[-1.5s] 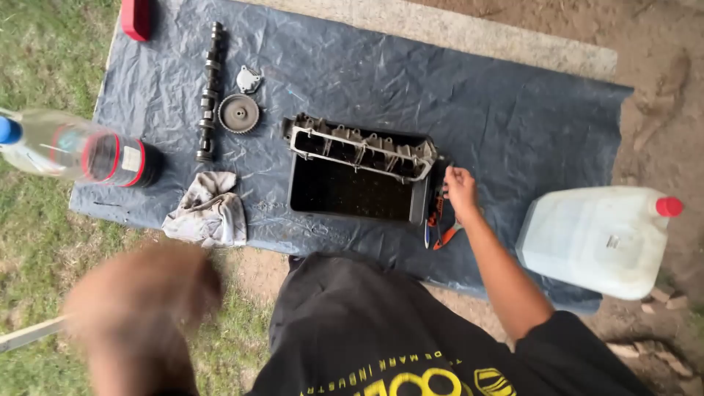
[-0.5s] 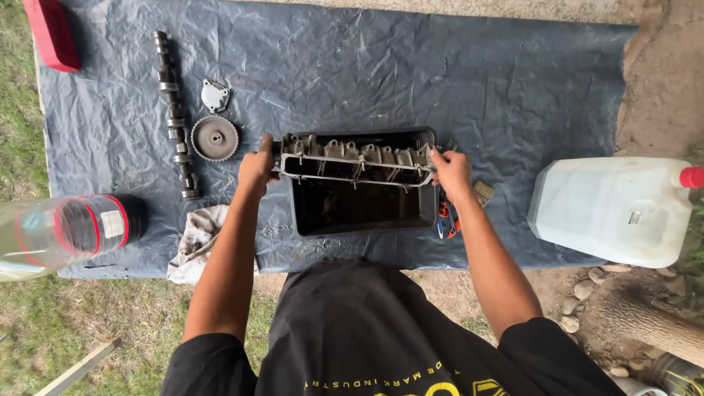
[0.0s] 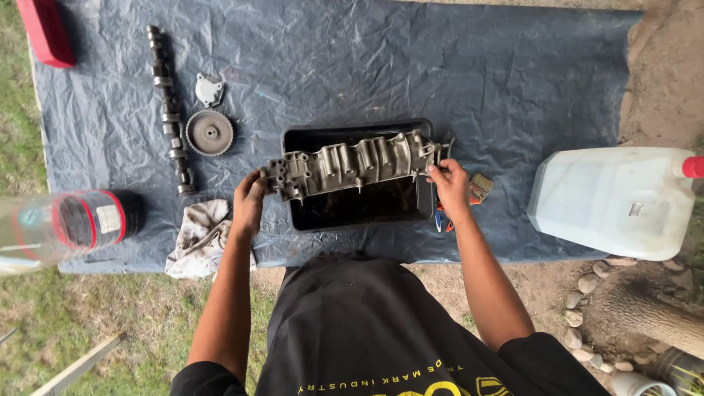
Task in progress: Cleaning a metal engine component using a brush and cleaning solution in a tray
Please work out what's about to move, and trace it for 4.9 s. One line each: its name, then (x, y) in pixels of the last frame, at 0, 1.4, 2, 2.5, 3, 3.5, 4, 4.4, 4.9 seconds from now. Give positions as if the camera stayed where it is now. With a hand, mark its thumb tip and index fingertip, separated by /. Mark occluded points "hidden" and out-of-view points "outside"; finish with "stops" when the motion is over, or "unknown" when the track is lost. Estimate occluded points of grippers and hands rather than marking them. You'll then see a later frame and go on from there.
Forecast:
metal engine camshaft housing: (354, 165) (348, 173) (356, 184) (354, 191) (374, 215) (375, 208) (369, 192) (357, 190) (360, 197)
left hand: (263, 176)/(268, 171) (272, 208)/(260, 181) (282, 220)/(269, 194) (285, 228)/(268, 200) (283, 225)/(276, 214) (283, 211)/(282, 212) (290, 218)/(287, 219) (286, 228)/(284, 229) (281, 226)/(263, 218)
right hand: (430, 166)/(437, 164) (436, 163)/(438, 164) (442, 173)/(445, 174) (443, 168)/(444, 171) (438, 164)/(437, 171) (436, 163)/(434, 172) (427, 140)/(427, 147) (414, 125)/(415, 128) (431, 132)/(433, 132)

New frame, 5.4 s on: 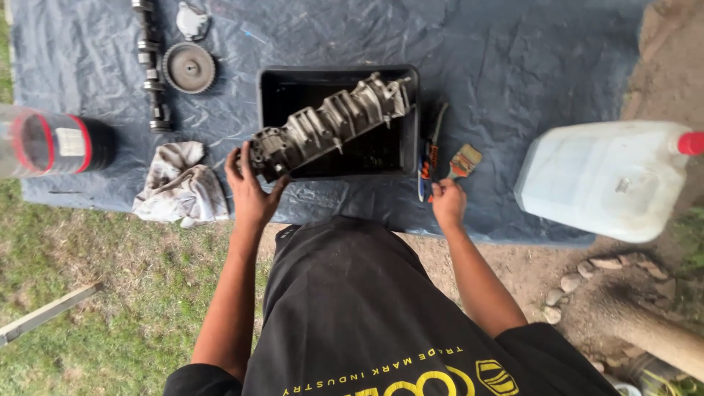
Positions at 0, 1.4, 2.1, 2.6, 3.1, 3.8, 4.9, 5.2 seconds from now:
small thin gray scrubbing brush: hidden (373, 152) (385, 116) (377, 94) (380, 98) (374, 105) (374, 128) (383, 140)
left hand: (290, 180)/(246, 143) (304, 174)/(283, 120) (343, 156)/(321, 94) (333, 145)/(326, 89) (337, 153)/(328, 93) (341, 153)/(329, 96) (337, 157)/(328, 95) (339, 153)/(326, 90)
right hand: (434, 184)/(439, 184) (382, 157)/(380, 153) (394, 127)/(389, 118) (386, 113)/(378, 102) (392, 117)/(383, 109) (380, 119)/(375, 114) (381, 145)/(377, 139) (390, 154)/(388, 151)

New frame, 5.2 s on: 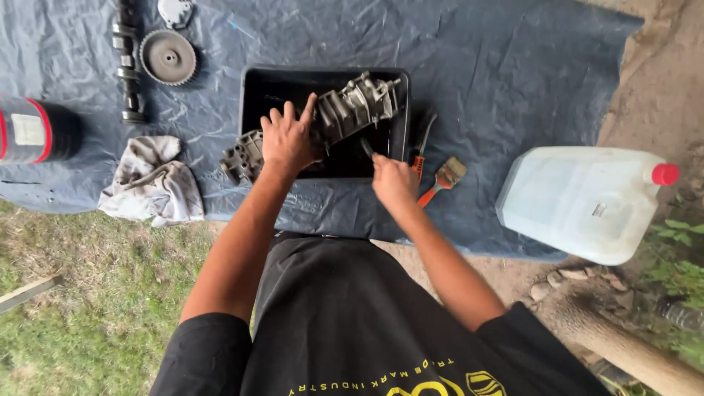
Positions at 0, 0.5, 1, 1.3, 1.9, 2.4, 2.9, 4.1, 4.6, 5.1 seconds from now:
metal engine camshaft housing: (316, 123) (319, 130) (317, 135) (308, 141) (314, 134) (310, 131) (314, 130) (318, 139) (306, 142) (302, 148)
small thin gray scrubbing brush: (370, 151) (350, 162) (341, 167) (353, 90) (287, 115) (281, 79) (364, 122) (371, 132) (354, 118) (352, 125)
left hand: (323, 161)/(313, 96) (324, 163)/(315, 101) (314, 156)/(318, 108) (308, 148)/(319, 112) (307, 142)/(315, 112) (305, 141)/(312, 108) (323, 152)/(308, 109) (309, 150)/(311, 119) (303, 167)/(298, 124) (319, 167)/(293, 127)
right hand: (376, 165)/(374, 162) (361, 158)/(355, 160) (355, 170)/(349, 170) (365, 101)/(360, 93) (290, 96)/(287, 99) (297, 83)/(294, 81) (372, 134)/(368, 124) (375, 142)/(370, 134) (361, 135)/(356, 128) (363, 136)/(356, 130)

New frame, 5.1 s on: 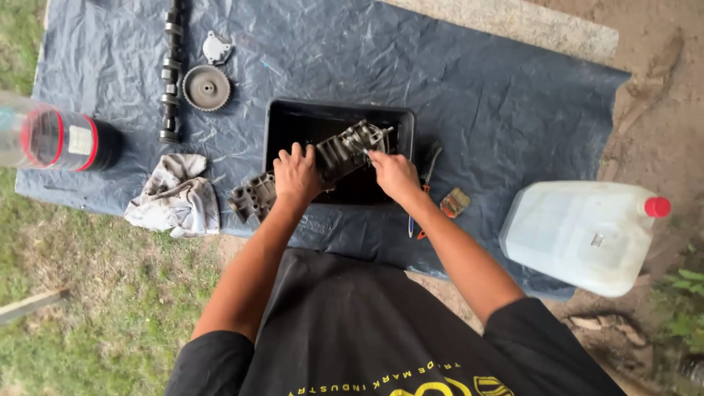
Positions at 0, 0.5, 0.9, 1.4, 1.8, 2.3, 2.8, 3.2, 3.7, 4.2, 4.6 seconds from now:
metal engine camshaft housing: (316, 168) (317, 169) (315, 169) (314, 164) (312, 168) (308, 171) (309, 165) (308, 164) (309, 165) (309, 166) (305, 158)
small thin gray scrubbing brush: (363, 151) (349, 140) (353, 142) (346, 134) (349, 150) (351, 150) (340, 134) (356, 148) (368, 137) (373, 147) (384, 171)
left hand: (330, 187)/(309, 149) (331, 187)/(309, 150) (328, 186)/(308, 149) (320, 180)/(308, 149) (321, 186)/(304, 150) (316, 180)/(305, 152) (323, 186)/(306, 151) (325, 185)/(302, 151) (325, 187)/(302, 151) (321, 182)/(303, 148) (323, 182)/(297, 148)
right hand: (372, 161)/(367, 156) (361, 151)/(355, 149) (361, 150)/(357, 147) (351, 145)/(349, 145) (352, 159)/(349, 151) (349, 160)/(349, 157) (353, 153)/(344, 142) (362, 166)/(359, 158) (366, 151)/(363, 145) (370, 150)/(369, 145) (389, 177)/(389, 174)

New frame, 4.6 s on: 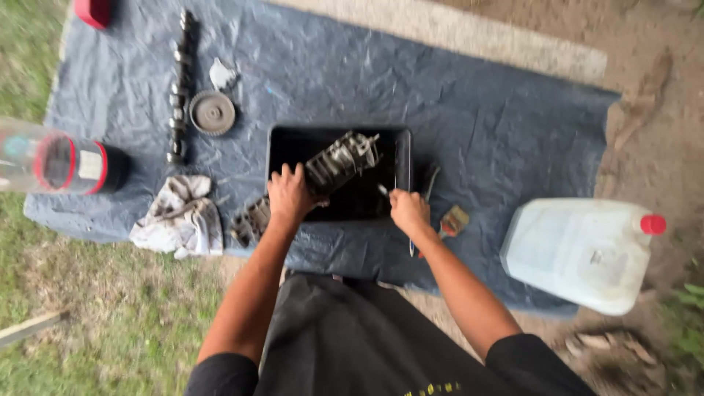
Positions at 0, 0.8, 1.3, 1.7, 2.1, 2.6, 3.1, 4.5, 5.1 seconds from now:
small thin gray scrubbing brush: (385, 191) (351, 201) (344, 171) (354, 186) (369, 182) (399, 185) (387, 207) stops
orange-handled paintbrush: (449, 225) (449, 225) (449, 225) (449, 225) (449, 225) (449, 225) (448, 231) (373, 196) (366, 198)
left hand: (325, 204)/(300, 172) (323, 204)/(299, 175) (323, 204)/(298, 171) (324, 205)/(299, 176) (327, 207)/(301, 177) (328, 205)/(310, 162) (285, 223)/(264, 190) (288, 230)/(269, 199) (293, 232)/(265, 194)
right hand: (390, 198)/(389, 195) (362, 198)/(357, 196) (353, 180)/(353, 174) (361, 195)/(360, 190) (375, 192)/(376, 185) (397, 194)/(402, 193) (427, 239)/(444, 240) (373, 187)/(384, 190) (369, 192)/(370, 187)

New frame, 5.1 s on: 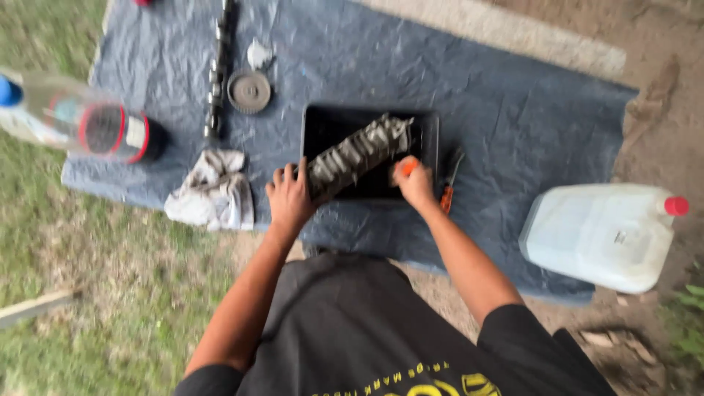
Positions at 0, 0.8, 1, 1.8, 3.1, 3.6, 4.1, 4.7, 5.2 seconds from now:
orange-handled paintbrush: (405, 168) (402, 139) (406, 162) (417, 136) (420, 150) (404, 153) (426, 151) (407, 167) (399, 166)
right hand: (397, 171)/(399, 166) (389, 146)/(389, 142) (392, 155)/(394, 154) (408, 131)/(410, 127) (408, 147)/(410, 146) (396, 154)/(396, 150) (403, 160)/(405, 160) (398, 168)/(396, 166) (385, 169)/(386, 164)

